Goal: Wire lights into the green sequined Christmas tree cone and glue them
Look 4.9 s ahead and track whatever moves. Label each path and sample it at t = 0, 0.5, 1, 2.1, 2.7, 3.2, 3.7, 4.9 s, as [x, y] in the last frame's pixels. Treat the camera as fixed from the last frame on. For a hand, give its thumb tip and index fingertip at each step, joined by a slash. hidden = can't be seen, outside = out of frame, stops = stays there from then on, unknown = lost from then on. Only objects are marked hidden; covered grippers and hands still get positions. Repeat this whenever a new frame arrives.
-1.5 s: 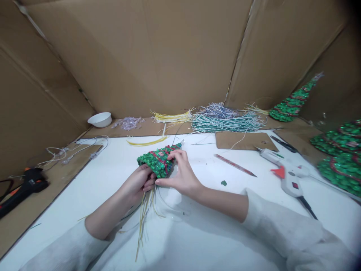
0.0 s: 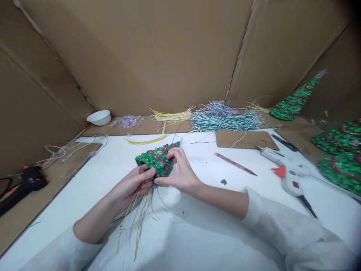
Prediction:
green sequined tree cone with wires: [156, 160] [156, 160] [156, 159] [155, 160] [161, 159] [164, 155] [169, 154] [162, 160]
left hand: [158, 169]/[147, 176] [159, 169]/[152, 175] [158, 173]/[150, 179] [150, 185]/[152, 178] [148, 160]/[161, 149] [158, 150]/[160, 153] [156, 159]/[159, 155] [161, 168]/[160, 156]
right hand: [155, 181]/[168, 160] [156, 181]/[169, 160] [156, 181]/[168, 160] [158, 197]/[146, 172] [157, 196]/[149, 171] [159, 189]/[154, 164] [157, 178]/[157, 163] [155, 182]/[154, 171]

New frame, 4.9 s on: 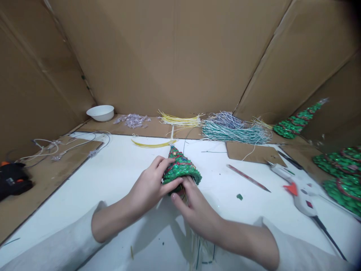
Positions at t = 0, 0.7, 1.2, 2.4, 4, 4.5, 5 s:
green sequined tree cone with wires: [180, 169] [182, 168] [182, 167] [180, 168] [161, 157] [160, 164] [173, 176]
white hot glue gun: [299, 189] [299, 189] [299, 189] [299, 189] [299, 189] [296, 183] [337, 181]
left hand: [180, 178]/[177, 164] [180, 178]/[175, 164] [179, 177]/[176, 165] [181, 177]/[175, 163] [151, 151]/[153, 147] [150, 158]/[149, 151] [170, 172]/[162, 165]
right hand: [173, 194]/[171, 181] [173, 191]/[170, 184] [174, 190]/[171, 180] [174, 190]/[171, 183] [285, 176]/[291, 190] [285, 185]/[303, 201] [314, 189]/[312, 193]

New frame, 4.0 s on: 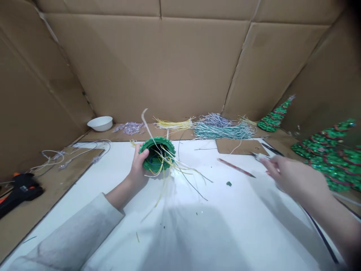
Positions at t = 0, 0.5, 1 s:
green sequined tree cone with wires: [157, 154] [157, 161] [169, 170]
white hot glue gun: [274, 165] [278, 170] [302, 163]
left hand: [149, 149]/[150, 147] [148, 155]/[147, 151] [166, 167]/[159, 162]
right hand: [260, 160]/[268, 172] [268, 170]/[283, 183] [279, 165]/[279, 169]

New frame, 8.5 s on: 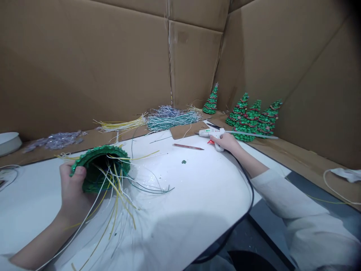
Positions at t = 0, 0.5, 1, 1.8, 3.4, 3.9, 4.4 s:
red pencil: [188, 147] [188, 147] [185, 148] [156, 181] [109, 172] [105, 174] [103, 174]
right hand: [211, 137]/[218, 144] [213, 137]/[222, 140] [191, 150]/[192, 150] [162, 183]/[158, 186] [120, 178]/[112, 182] [115, 178]/[110, 184] [111, 180]/[115, 185]

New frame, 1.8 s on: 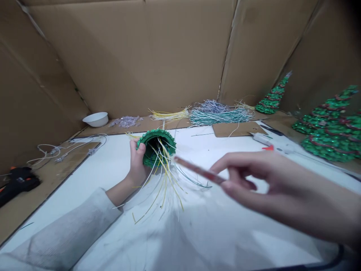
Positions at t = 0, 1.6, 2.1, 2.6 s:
red pencil: [203, 172] [160, 152] [158, 153] [157, 152]
right hand: [219, 177]/[213, 179] [170, 160]/[163, 161] [167, 159]/[162, 162] [164, 159]/[167, 164]

